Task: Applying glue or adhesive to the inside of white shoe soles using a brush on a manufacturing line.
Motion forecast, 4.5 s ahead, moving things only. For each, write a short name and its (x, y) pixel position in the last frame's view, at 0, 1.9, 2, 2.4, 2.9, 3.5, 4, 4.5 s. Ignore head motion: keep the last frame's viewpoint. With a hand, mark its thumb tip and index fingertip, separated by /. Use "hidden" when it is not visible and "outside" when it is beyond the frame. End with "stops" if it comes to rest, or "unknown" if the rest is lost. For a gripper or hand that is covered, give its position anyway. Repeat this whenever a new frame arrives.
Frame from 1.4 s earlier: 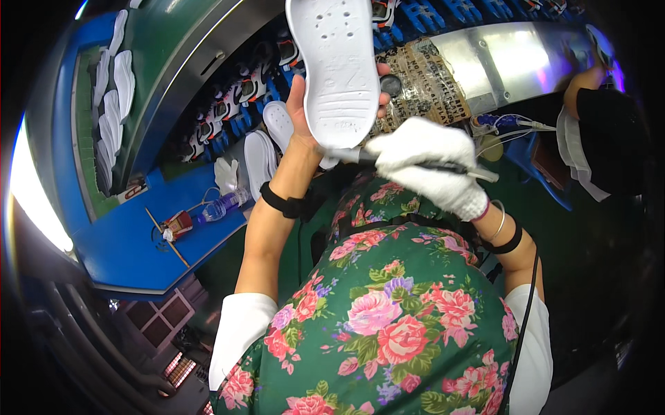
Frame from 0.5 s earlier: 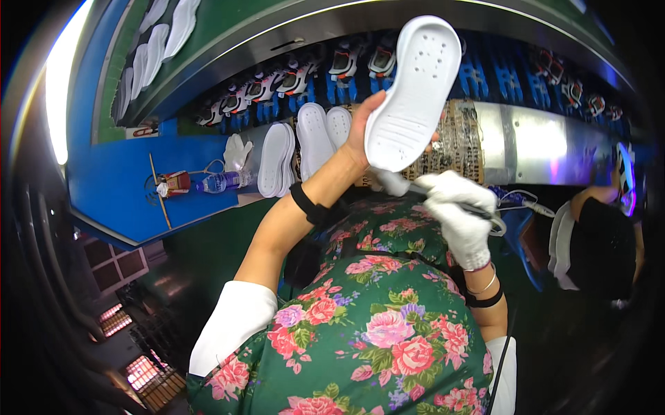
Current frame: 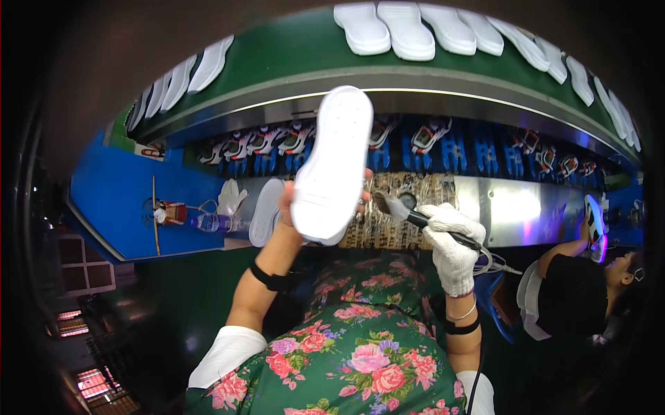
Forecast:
glue brush with black handle: (418, 219) (396, 215) (391, 216) (396, 213) (394, 217) (391, 238) (376, 267) (411, 229)
white shoe sole: (335, 164) (258, 52) stops
white shoe sole: (362, 28) (394, 212) (391, 213) (385, 207) (380, 200) (378, 187) (393, 193) (374, 200)
left hand: (278, 171)/(345, 146) (351, 188)/(403, 191) (347, 188)/(400, 191) (338, 185)/(389, 182) (329, 173)/(389, 181) (325, 160)/(387, 177) (351, 153)/(403, 189) (345, 180)/(373, 191)
right hand: (420, 231)/(423, 222) (397, 233)/(396, 220) (393, 240)/(391, 227) (403, 241)/(404, 225) (395, 244)/(393, 235) (391, 265)/(389, 255) (376, 286)/(373, 277) (408, 237)/(412, 228)

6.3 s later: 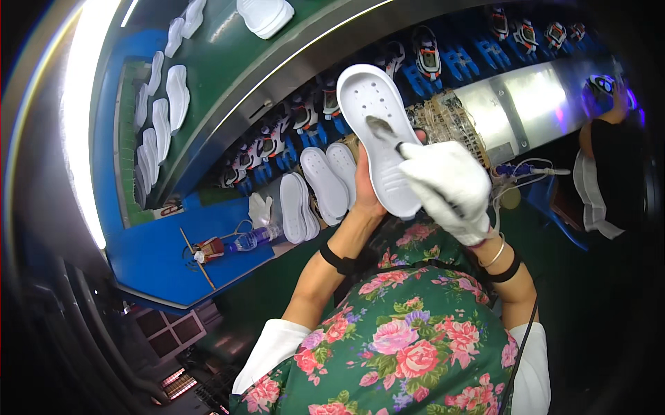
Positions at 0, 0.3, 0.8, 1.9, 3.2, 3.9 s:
glue brush with black handle: (405, 151) (397, 161) (415, 207) (398, 195) (418, 167) (439, 161)
white shoe sole: (381, 140) (367, 127) (366, 131) (384, 122) hidden (186, 74)
white shoe sole: (265, 15) (265, 15) (265, 15) (265, 15) (265, 15) (247, 45)
left hand: (352, 141)/(398, 125) (334, 132)/(396, 112) (325, 133)/(399, 116) (341, 118)/(404, 106) (229, 56)/(233, 48) (216, 55)/(231, 42)
right hand: (419, 174)/(415, 165) (411, 189)/(403, 178) (410, 218)/(405, 210) (408, 219)/(403, 209) (427, 172)/(424, 162) (450, 165)/(445, 153)

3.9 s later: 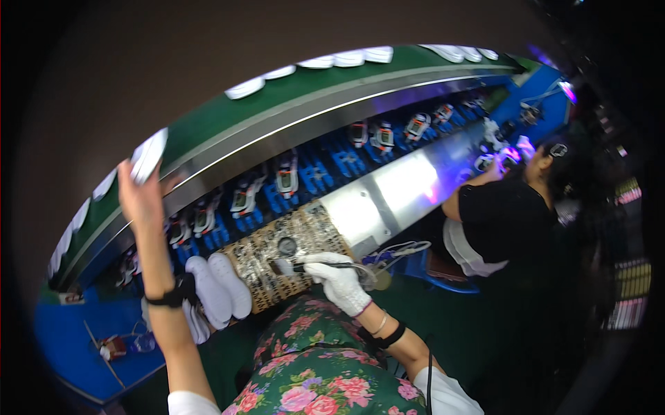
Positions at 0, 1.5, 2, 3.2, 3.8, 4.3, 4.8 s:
glue brush with black handle: (300, 268) (264, 248) (252, 296) (270, 306) (265, 293) (269, 283) (284, 247)
white shoe sole: (149, 156) (256, 280) (247, 272) (242, 262) (239, 270) (248, 265) (267, 261)
left hand: (125, 165)/(138, 154) (220, 268)/(265, 250) (213, 268)/(253, 248) (199, 246)/(256, 236) (214, 262)/(250, 263) (213, 260)/(242, 252) (234, 259)/(275, 251)
right hand: (309, 269)/(305, 260) (276, 269)/(268, 258) (268, 312)/(256, 305) (285, 324)/(276, 320) (270, 302)/(267, 293) (270, 294)/(264, 287) (293, 269)/(291, 255)

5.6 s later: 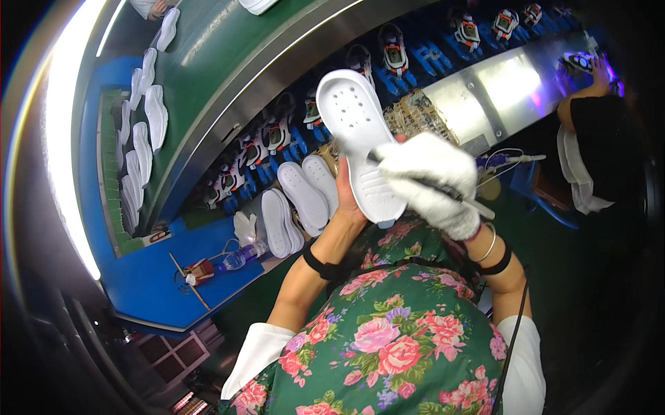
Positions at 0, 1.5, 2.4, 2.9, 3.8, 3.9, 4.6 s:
glue brush with black handle: (376, 157) (388, 195) (382, 163) (383, 154) (411, 166) (407, 162) (367, 110)
white shoe sole: (364, 145) (368, 130) (362, 149) (177, 122) (157, 103) stops
white shoe sole: outside outside outside outside (253, 131) (270, 146) (378, 161)
left hand: (331, 149)/(386, 131) (325, 129)/(391, 115) (328, 149)/(374, 139) (155, 157)/(189, 97) (269, 158)/(250, 139) (281, 163)/(273, 143) (327, 158)/(385, 130)
right hand: (398, 180)/(389, 165) (407, 224)/(395, 217) (397, 176)/(388, 164) (398, 158)/(392, 147) (426, 167)/(420, 153) (425, 166)/(418, 151) (389, 146)/(370, 127)

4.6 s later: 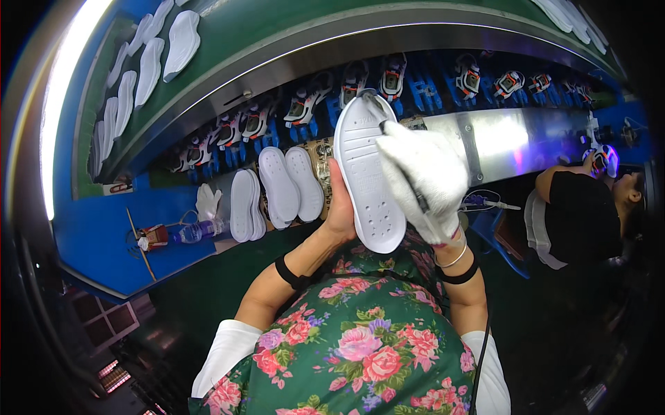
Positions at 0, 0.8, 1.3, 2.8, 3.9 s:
glue brush with black handle: (387, 128) (366, 169) (367, 185) (376, 184) (387, 147)
white shoe sole: (369, 173) (358, 163) (348, 158) (341, 173) (370, 174)
left hand: (325, 156)/(383, 147) (307, 146)/(361, 136) (291, 142)/(358, 139) (322, 159)/(346, 152) (336, 166)/(377, 169)
right hand: (393, 164)/(386, 143) (377, 201)/(370, 189) (372, 218)/(369, 206) (371, 194)/(369, 181) (388, 183)/(383, 163)

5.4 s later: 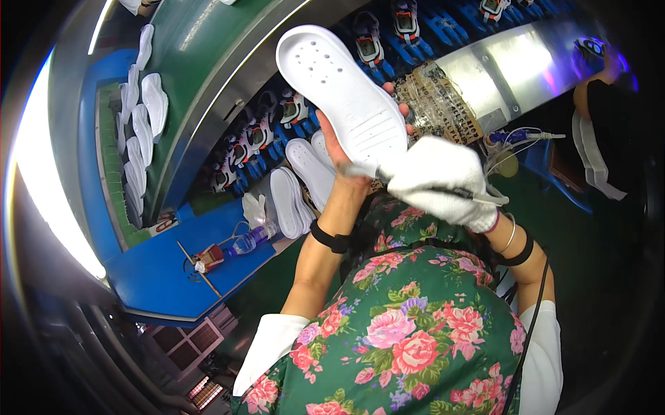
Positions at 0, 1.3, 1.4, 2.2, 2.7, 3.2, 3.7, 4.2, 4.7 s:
glue brush with black handle: (384, 175) (396, 176) (400, 160) (392, 138) (406, 141) (429, 136) (432, 131) (395, 120) (391, 99)
white shoe sole: (345, 102) (372, 86) (373, 87) hidden hidden hidden (160, 69) stops
white shoe sole: hidden hidden hidden hidden hidden hidden (224, 77) (358, 134) (387, 134)
left hand: (306, 114)/(378, 81) (329, 85)/(391, 73) (332, 88)/(389, 76) (161, 106)/(189, 64) outside outside (246, 125)/(217, 116) (332, 148)/(390, 119) (332, 130)/(399, 104)
right hand: (405, 185)/(398, 178) (412, 188)/(409, 176) (415, 174)/(411, 162) (408, 143)/(403, 135) (417, 146)/(413, 136) (436, 141)/(434, 131) (449, 133)/(446, 121) (417, 133)/(409, 112) (402, 131)/(382, 113)

